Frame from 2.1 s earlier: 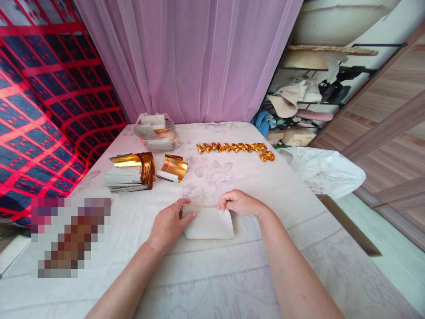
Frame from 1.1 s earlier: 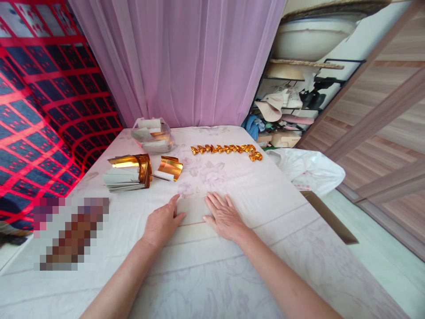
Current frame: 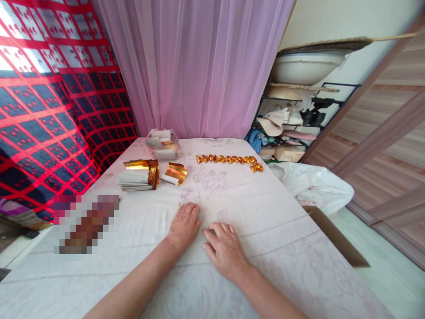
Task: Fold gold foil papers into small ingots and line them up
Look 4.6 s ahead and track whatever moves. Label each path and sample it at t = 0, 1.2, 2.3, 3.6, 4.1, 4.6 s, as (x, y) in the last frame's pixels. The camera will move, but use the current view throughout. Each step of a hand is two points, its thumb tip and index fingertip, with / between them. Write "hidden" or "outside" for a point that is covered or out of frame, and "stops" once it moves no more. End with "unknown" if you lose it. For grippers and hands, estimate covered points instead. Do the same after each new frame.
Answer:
gold foil sheet with white backing: (201, 229) (193, 231) (193, 226) (196, 236) (196, 234) (198, 232)
left hand: (199, 218)/(200, 209) (190, 231)/(192, 217) (189, 245)/(190, 212) (185, 242)/(193, 227) (177, 241)/(189, 219) (205, 266)/(207, 235)
right hand: (205, 242)/(203, 235) (197, 215)/(199, 207) (199, 245)/(196, 224) (210, 241)/(207, 248) (208, 223)/(205, 230) (208, 222)/(207, 230)

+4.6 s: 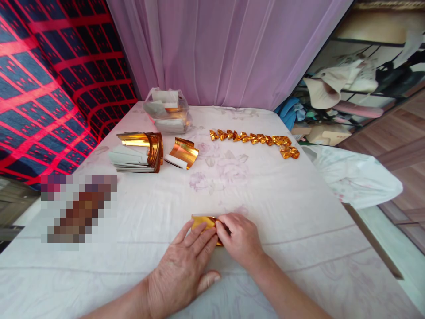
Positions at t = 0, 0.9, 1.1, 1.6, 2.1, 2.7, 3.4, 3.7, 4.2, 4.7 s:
left hand: (216, 277)/(221, 238) (216, 276)/(219, 235) (216, 273)/(219, 234) (215, 271)/(218, 233) (216, 271)/(217, 234) (214, 269)/(217, 232) (212, 265)/(217, 232) stops
right hand: (221, 220)/(219, 228) (221, 218)/(218, 222) (221, 217)/(218, 222) (220, 216)/(219, 221) (226, 221)/(221, 222) (224, 223)/(218, 217) stops

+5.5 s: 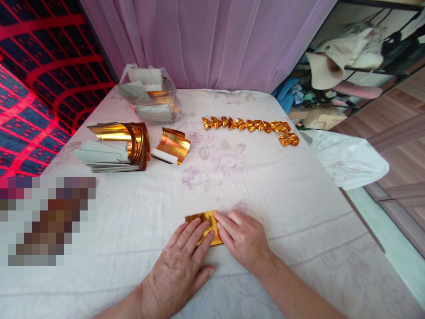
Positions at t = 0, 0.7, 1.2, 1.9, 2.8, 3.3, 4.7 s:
gold foil sheet with white backing: (204, 228) (204, 228) (204, 229) (204, 228) (205, 225) (205, 226) (206, 240)
left hand: (211, 265)/(215, 233) (211, 265)/(215, 232) (211, 266)/(215, 233) (211, 263)/(215, 232) (211, 261)/(213, 233) (211, 261)/(213, 233) (191, 232)/(192, 234)
right hand: (222, 222)/(214, 214) (221, 222)/(214, 215) (221, 222)/(215, 214) (221, 220)/(213, 214) (213, 213)/(212, 204) (213, 213)/(210, 208) (217, 228)/(217, 228)

